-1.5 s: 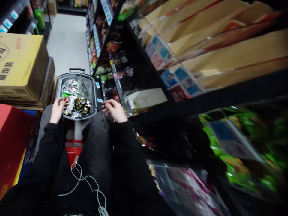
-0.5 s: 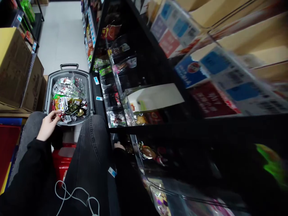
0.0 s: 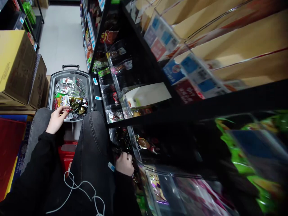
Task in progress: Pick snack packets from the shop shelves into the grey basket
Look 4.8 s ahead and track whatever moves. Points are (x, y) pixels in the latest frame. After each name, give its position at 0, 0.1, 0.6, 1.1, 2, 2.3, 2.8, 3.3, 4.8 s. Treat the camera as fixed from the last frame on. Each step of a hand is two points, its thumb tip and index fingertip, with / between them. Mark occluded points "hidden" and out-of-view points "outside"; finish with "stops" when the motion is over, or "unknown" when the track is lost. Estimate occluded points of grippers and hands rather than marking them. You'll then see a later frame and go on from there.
dark olive packet of braised eggs: (121, 146) (125, 157) (98, 130) (93, 129) (76, 125) (77, 127) (76, 126) (76, 126) hidden
left hand: (68, 111)/(69, 108) (71, 113)/(72, 109) (88, 148)/(95, 130) (87, 140)/(92, 132) (75, 121)/(76, 118) (73, 123)/(77, 118) (72, 125)/(76, 119) (73, 121)/(76, 117) (56, 105)/(59, 101)
right hand: (123, 153)/(121, 153) (131, 164)/(129, 162) (117, 114)/(116, 118) (108, 108)/(109, 109) (79, 154)/(75, 154) (79, 156)/(75, 155) (81, 155)/(77, 155) (80, 156)/(77, 155) (112, 148)/(108, 147)

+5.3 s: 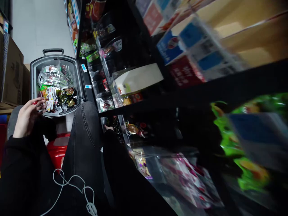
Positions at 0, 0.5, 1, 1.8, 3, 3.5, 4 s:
dark olive packet of braised eggs: hidden hidden (108, 151) (69, 128) (65, 129) (89, 125) (91, 117)
left hand: (39, 103)/(42, 99) (46, 103)/(49, 100) (73, 130)/(83, 140) (57, 117)/(68, 111) (48, 116)/(62, 109) (72, 155)/(80, 116) (49, 116)/(53, 99)

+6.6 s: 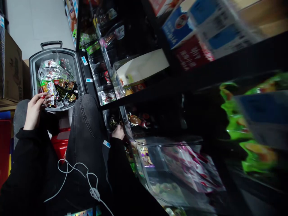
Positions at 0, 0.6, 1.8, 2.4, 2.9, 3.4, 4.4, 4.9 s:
dark olive packet of braised eggs: hidden (113, 131) (84, 125) (87, 126) (75, 124) (60, 91) stops
left hand: (46, 97)/(47, 94) (76, 137)/(93, 122) (66, 130)/(73, 109) (62, 145)/(75, 107) (55, 129)/(73, 111) (9, 94)/(17, 86) (38, 99)/(40, 95) (44, 97)/(46, 94)

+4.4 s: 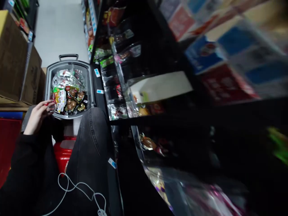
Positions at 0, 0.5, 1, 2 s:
left hand: (48, 105)/(51, 101) (54, 104)/(56, 101) (66, 120)/(72, 123) (78, 134)/(81, 119)

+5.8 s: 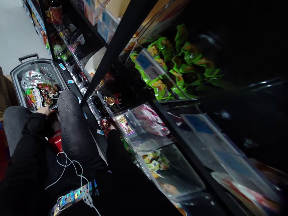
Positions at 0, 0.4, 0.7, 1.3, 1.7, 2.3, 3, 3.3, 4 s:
red and black braised meat packet: hidden hidden hidden (99, 117) (67, 105) (62, 102) (52, 103) (40, 103) (45, 103)
red and black braised meat packet: hidden hidden hidden hidden hidden hidden (103, 128) (89, 92) (77, 86)
left hand: (54, 111)/(48, 106) (53, 112)/(48, 109) (54, 110)/(49, 107) (70, 112)/(72, 119) (70, 112)/(69, 104) (66, 107)/(69, 100) (56, 106)/(55, 98) (45, 103)/(43, 98) (49, 103)/(47, 98)

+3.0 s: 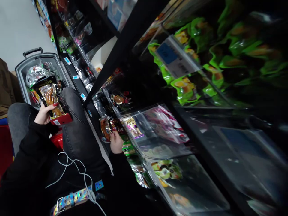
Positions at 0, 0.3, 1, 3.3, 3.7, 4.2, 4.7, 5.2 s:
red and black braised meat packet: (54, 102) (42, 101) (46, 101) hidden (33, 100) (34, 100) (45, 98) (63, 89)
red and black braised meat packet: (108, 128) (90, 91) (70, 87) (60, 83) (66, 80) (58, 83) (45, 86) (45, 86)
left hand: (57, 104)/(56, 96) (46, 101)/(45, 96) (50, 101)/(49, 96) unknown
right hand: (112, 132)/(110, 131) (100, 100)/(99, 101) (75, 96)/(73, 97) (58, 81)/(59, 84) (64, 75)/(63, 83) (64, 80)/(64, 81) (46, 91)/(47, 93) (55, 77)/(57, 83)

